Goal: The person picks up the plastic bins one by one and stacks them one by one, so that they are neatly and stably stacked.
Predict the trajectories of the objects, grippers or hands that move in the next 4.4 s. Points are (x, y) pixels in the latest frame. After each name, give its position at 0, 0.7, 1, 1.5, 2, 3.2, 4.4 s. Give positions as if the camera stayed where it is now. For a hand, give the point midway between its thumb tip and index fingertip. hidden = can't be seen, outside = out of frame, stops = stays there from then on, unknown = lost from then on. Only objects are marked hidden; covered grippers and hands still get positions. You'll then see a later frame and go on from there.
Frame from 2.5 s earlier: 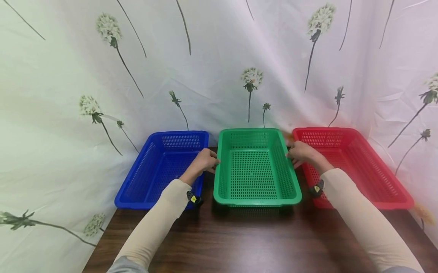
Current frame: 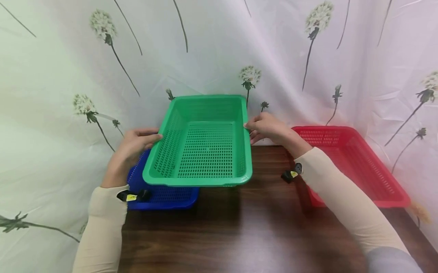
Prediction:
green plastic basket: (203, 141) (173, 142) (163, 147) (161, 154) (165, 162) (167, 168) (186, 169)
blue plastic basket: (163, 193) (163, 193) (163, 193) (163, 193) (163, 193) (161, 208) (181, 210)
left hand: (152, 132) (121, 135) (112, 140) (111, 148) (118, 157) (120, 166) (142, 167)
right hand: (235, 128) (205, 132) (195, 137) (194, 143) (194, 153) (190, 160) (212, 159)

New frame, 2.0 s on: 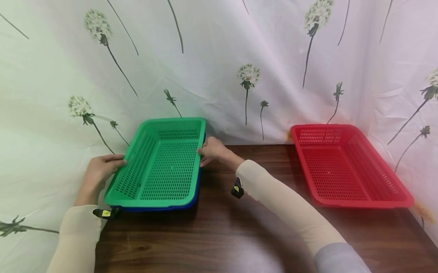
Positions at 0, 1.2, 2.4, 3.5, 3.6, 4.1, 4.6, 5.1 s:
green plastic basket: (163, 163) (166, 170) (185, 170) (208, 168) (210, 168) (218, 168) (228, 167) (236, 167)
blue plastic basket: (159, 209) (156, 212) (178, 213) (204, 210) (206, 210) (216, 209) (227, 208) (236, 207)
left hand: (116, 159) (118, 168) (141, 168) (163, 166) (165, 165) (173, 164) (183, 164) (191, 163)
right hand: (192, 154) (189, 161) (211, 160) (234, 158) (235, 158) (244, 158) (253, 158) (261, 158)

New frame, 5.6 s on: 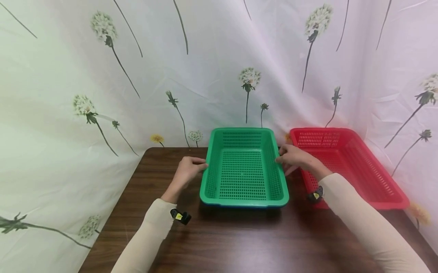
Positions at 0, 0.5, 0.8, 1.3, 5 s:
green plastic basket: (243, 167) (248, 166) (249, 168) (250, 173) (250, 173)
blue plastic basket: (244, 206) (248, 206) (249, 208) (256, 212) (256, 212)
red plastic basket: (343, 167) (343, 167) (343, 167) (343, 167) (337, 159)
left hand: (198, 163) (201, 163) (201, 159) (225, 142) unknown
right hand: (267, 159) (271, 158) (272, 158) (287, 147) (368, 162)

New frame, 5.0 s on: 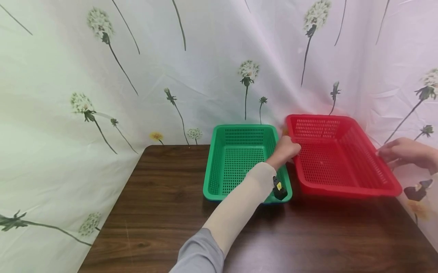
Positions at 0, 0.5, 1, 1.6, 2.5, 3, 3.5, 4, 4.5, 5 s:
red plastic basket: (336, 155) (335, 146) (328, 138) (314, 131) (273, 128) (258, 131) (250, 140) (248, 150) (246, 157) (247, 162)
right hand: (367, 157) (369, 146) (361, 139) (346, 131) (306, 127) (291, 129) (281, 138) (278, 148) (275, 155) (275, 162)

